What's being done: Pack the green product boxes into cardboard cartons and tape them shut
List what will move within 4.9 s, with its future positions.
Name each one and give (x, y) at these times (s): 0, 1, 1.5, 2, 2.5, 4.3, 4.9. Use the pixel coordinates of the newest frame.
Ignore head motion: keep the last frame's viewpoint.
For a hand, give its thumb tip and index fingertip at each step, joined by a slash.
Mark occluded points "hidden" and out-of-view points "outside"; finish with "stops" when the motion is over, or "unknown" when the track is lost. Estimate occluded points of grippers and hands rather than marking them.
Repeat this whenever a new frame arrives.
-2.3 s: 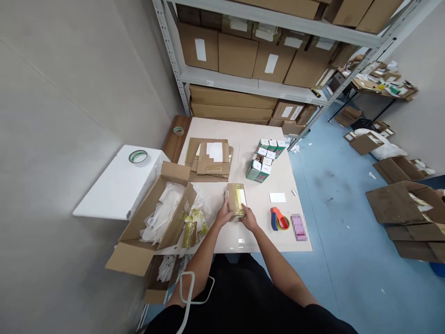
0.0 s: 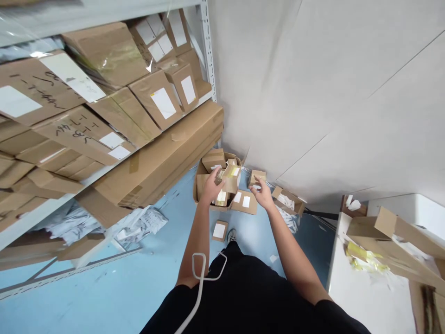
small taped cardboard carton: (230, 176) (270, 216) (270, 216) hidden hidden hidden hidden
left hand: (225, 181)/(221, 166) (330, 219)/(335, 212) outside outside outside outside unknown
right hand: (250, 187)/(253, 176) (347, 237)/(347, 228) outside outside outside outside outside

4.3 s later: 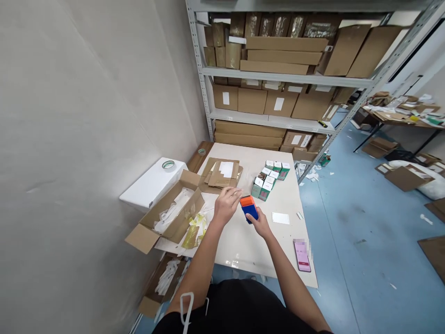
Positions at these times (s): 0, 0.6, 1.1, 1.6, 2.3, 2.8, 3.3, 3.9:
orange and blue tape dispenser: (248, 208) (205, 192) (150, 190) (137, 197) (141, 190) stops
right hand: (248, 216)/(250, 213) (202, 200)/(205, 194) (149, 198)/(151, 193) (138, 198)/(138, 191) (225, 205)/(225, 198) (260, 204)/(262, 197) (276, 200)/(277, 193) (271, 201)/(271, 191)

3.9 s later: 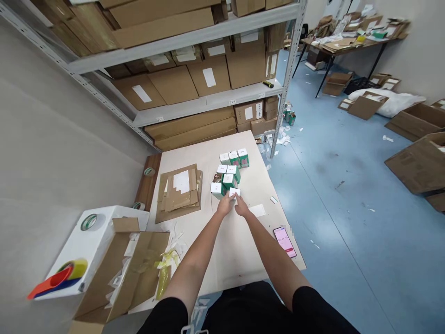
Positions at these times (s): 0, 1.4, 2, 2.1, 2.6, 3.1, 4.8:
green product box with white top: (234, 195) (217, 238) (219, 237) (217, 236) (211, 241) stops
left hand: (232, 203)/(237, 194) (206, 244)/(202, 234) (210, 250)/(208, 234) (210, 251)/(209, 234) (204, 255)/(208, 236) (203, 255)/(208, 236) (206, 254)/(208, 245)
right hand: (238, 205)/(236, 192) (218, 248)/(216, 238) (216, 250)/(217, 236) (216, 251)/(215, 239) (212, 263)/(207, 249) (212, 264)/(206, 249) (215, 262)/(214, 242)

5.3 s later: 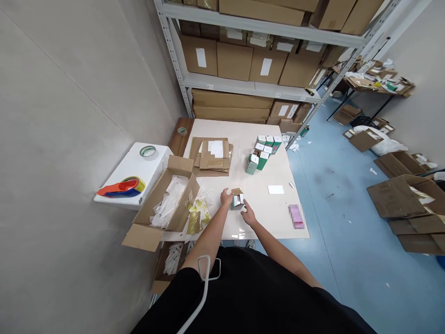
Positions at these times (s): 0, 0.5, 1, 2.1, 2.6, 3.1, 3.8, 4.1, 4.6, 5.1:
green product box with white top: (237, 200) (237, 201) (237, 200) (238, 201) (242, 198) (244, 200) (250, 203) stops
pink tumbler with silver end: hidden hidden (238, 199) (237, 199) (246, 182) (252, 169) (240, 165) (249, 164) (245, 166) (247, 169)
left hand: (234, 191)/(231, 188) (235, 195)/(236, 193) (232, 197)/(232, 189) (236, 208)/(236, 195) (239, 206)/(237, 192) unknown
right hand: (242, 212)/(243, 199) (239, 209)/(241, 200) (245, 202)/(245, 197) (236, 205)/(240, 200) (248, 181)/(251, 172) (254, 162)/(261, 146) (253, 161)/(251, 149) (245, 179)/(252, 154) (244, 180)/(256, 156) (246, 180)/(255, 158)

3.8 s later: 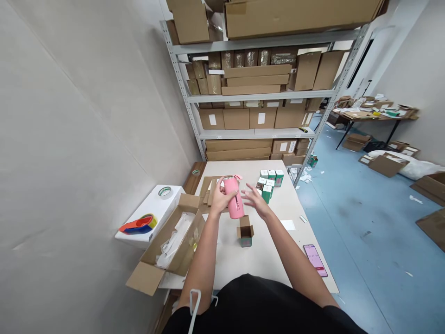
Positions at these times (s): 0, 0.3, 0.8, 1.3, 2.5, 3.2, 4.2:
pink tumbler with silver end: (234, 198) (241, 196) (239, 198) (240, 201) (243, 207) (243, 219) (246, 232)
left hand: (238, 191)/(225, 177) (241, 189)/(228, 174) (242, 193)/(222, 177) (244, 193)/(225, 177) (241, 193)/(239, 186) (242, 216)/(238, 207) (239, 227)/(238, 223)
right hand: (243, 193)/(244, 183) (236, 210)/(246, 188) (237, 211)/(250, 188) (239, 211)/(249, 191) (239, 221)/(252, 196) (252, 236)/(252, 228) (255, 243)/(248, 231)

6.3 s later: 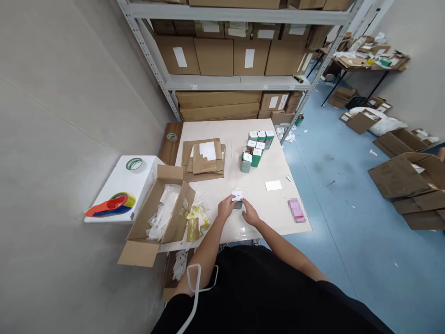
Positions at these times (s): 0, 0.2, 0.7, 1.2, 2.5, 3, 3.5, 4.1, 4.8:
orange and blue tape dispenser: (112, 205) (112, 205) (112, 205) (112, 205) (110, 213) (183, 187) (267, 202) (284, 212) (288, 215)
green product box with white top: (237, 200) (238, 199) (231, 198) (221, 189) stops
left hand: (235, 201)/(237, 197) (236, 202)/(237, 199) (228, 205)/(230, 193) (219, 202)/(220, 188) (99, 265)/(94, 257) (141, 213)/(133, 208) (220, 189)/(216, 183) (251, 189)/(248, 182) (214, 187)/(211, 182)
right hand: (245, 212)/(240, 198) (245, 213)/(240, 200) (239, 208)/(235, 194) (230, 199)/(225, 187) (123, 214)/(123, 211) (191, 195)/(189, 192) (268, 208)/(266, 207) (276, 208)/(274, 202) (242, 185)/(239, 176)

